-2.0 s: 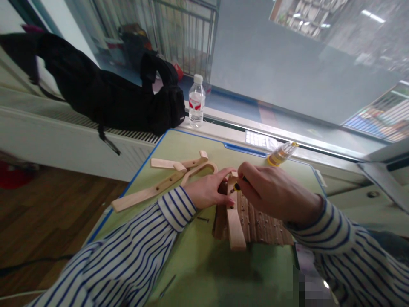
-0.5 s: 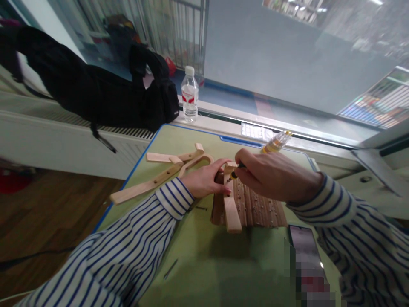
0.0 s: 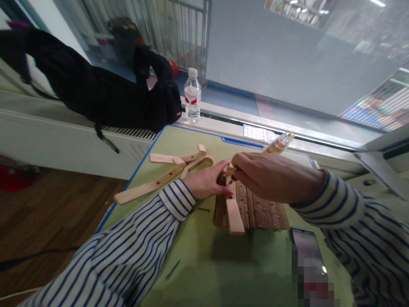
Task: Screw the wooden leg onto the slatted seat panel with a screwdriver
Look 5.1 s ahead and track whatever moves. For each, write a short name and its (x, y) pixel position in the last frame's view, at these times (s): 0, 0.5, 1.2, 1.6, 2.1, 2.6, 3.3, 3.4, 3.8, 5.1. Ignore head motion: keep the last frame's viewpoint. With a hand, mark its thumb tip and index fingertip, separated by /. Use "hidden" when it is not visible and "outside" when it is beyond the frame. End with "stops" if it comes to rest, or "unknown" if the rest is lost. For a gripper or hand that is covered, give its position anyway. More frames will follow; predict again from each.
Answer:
right hand: (239, 175)/(243, 176) (239, 168)/(244, 168) (235, 174)/(239, 175) (236, 168)/(242, 169) (236, 178)/(235, 176) (236, 170)/(243, 170) (231, 177)/(237, 178) (232, 170)/(237, 174) (232, 174)/(237, 174) (236, 179)/(237, 179)

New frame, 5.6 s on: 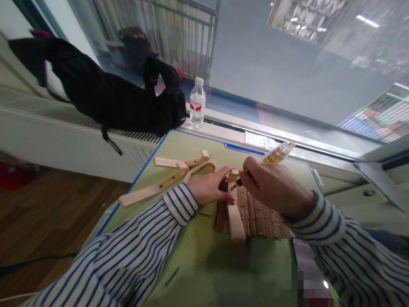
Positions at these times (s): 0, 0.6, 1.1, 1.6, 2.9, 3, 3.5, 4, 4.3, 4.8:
right hand: (242, 174)/(247, 174) (238, 180)/(243, 182) (241, 176)/(244, 173) (238, 180)/(244, 183) (241, 175)/(246, 177) (242, 176)/(246, 178) (240, 180)/(242, 182) (241, 177)/(243, 177) (241, 182)/(242, 183) (243, 176)/(247, 177)

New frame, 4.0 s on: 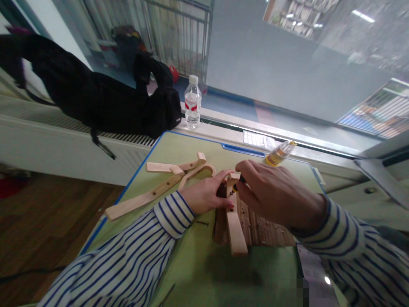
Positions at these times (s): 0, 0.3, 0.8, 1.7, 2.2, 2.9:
right hand: (241, 184)/(243, 184) (240, 190)/(242, 191) (243, 183)/(247, 184) (240, 184)/(247, 184) (242, 192)/(246, 192) (244, 184)/(245, 182)

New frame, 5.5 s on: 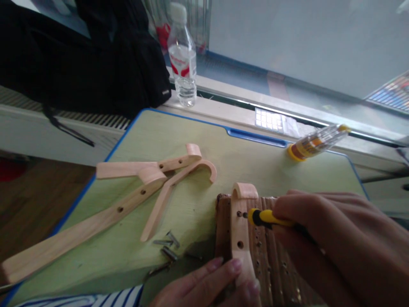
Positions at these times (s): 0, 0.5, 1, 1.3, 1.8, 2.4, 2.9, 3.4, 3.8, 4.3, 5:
small yellow and black screwdriver: (276, 219) (272, 219) (271, 219) (270, 226) (278, 261) (284, 283) (304, 263) (300, 248) (300, 239) (303, 236) (290, 262)
right hand: (286, 235)/(268, 226) (284, 235)/(272, 228) (277, 235)/(269, 230) (275, 247)/(279, 239) (284, 254)/(283, 224) unknown

